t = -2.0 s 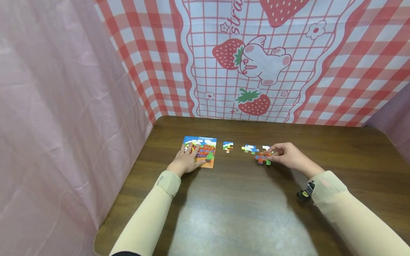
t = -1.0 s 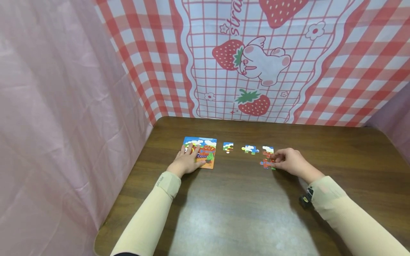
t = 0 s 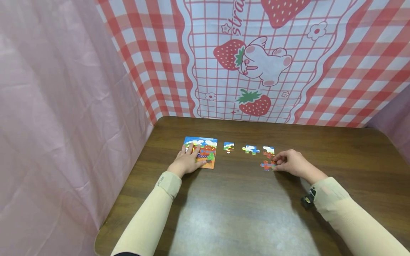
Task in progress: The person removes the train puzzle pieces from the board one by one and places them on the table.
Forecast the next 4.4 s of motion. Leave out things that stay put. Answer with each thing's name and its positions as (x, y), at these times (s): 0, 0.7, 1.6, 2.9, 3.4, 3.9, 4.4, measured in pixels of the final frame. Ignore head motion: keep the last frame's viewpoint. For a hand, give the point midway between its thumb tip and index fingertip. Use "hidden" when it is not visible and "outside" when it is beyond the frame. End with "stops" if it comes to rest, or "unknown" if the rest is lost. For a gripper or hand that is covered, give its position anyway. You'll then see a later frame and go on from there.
red puzzle piece with purple train wheel: (201, 152) (201, 152) (201, 152) (201, 152) (198, 150) (202, 143) (204, 142)
right hand: (275, 165) (272, 158) (233, 147) (202, 148) (202, 147) stops

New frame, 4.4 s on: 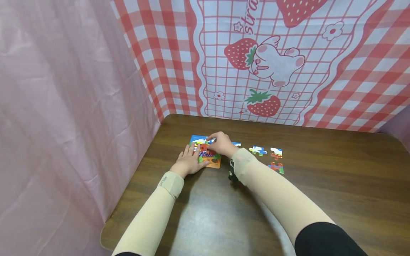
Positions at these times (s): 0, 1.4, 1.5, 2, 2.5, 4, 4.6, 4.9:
red puzzle piece with purple train wheel: (211, 142) (230, 147) (232, 147) (241, 148) (251, 155) (258, 165) stops
right hand: (210, 144) (236, 141) (238, 141) (247, 142) (256, 149) (264, 163) stops

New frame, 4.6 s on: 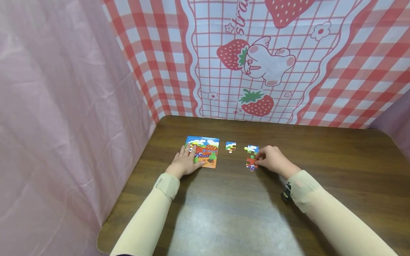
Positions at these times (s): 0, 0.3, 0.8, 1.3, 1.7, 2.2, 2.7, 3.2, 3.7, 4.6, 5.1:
puzzle piece with train face: (192, 150) (192, 150) (192, 150) (192, 150) (192, 150) (192, 150) (192, 150) (190, 148) (190, 148) (204, 141) (225, 144)
right hand: (259, 161) (259, 161) (251, 153) (229, 145) (209, 145) (197, 147) (199, 148) (197, 146) (196, 147) (210, 140) (232, 142)

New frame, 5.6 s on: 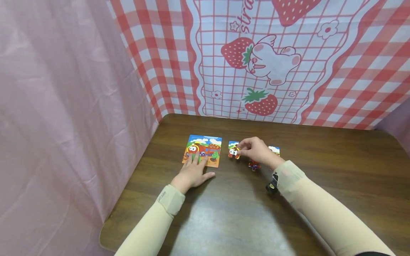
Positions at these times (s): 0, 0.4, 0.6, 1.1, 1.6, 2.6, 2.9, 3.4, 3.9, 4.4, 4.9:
right hand: (241, 151) (241, 156) (240, 157) (239, 158) (239, 158) (234, 155) (225, 156) (214, 159) (214, 159) (214, 157) (215, 154)

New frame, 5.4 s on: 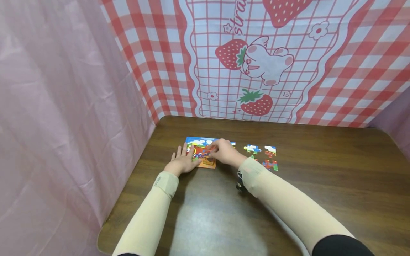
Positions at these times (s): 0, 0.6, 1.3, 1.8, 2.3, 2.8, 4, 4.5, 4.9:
orange corner puzzle piece with rock: (209, 157) (224, 156) (248, 164) (262, 173) (272, 179) stops
right hand: (212, 153) (229, 152) (254, 160) (267, 167) (276, 173) (275, 175) (269, 169) (245, 158) (225, 156)

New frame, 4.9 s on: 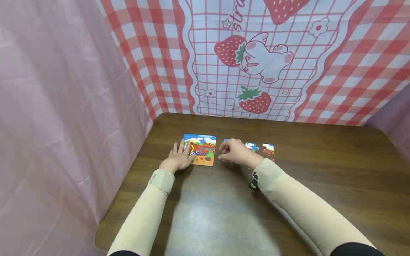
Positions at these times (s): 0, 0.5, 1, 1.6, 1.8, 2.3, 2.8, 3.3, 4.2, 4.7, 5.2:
orange edge puzzle piece with cactus: (199, 159) (199, 159) (199, 159) (199, 159) (197, 159) (196, 158) (196, 158) (199, 157) (227, 156) (241, 164) (249, 173)
right hand: (223, 154) (204, 157) (202, 159) (202, 159) (201, 158) (200, 158) (200, 156) (203, 153) (233, 153) (248, 161) (255, 170)

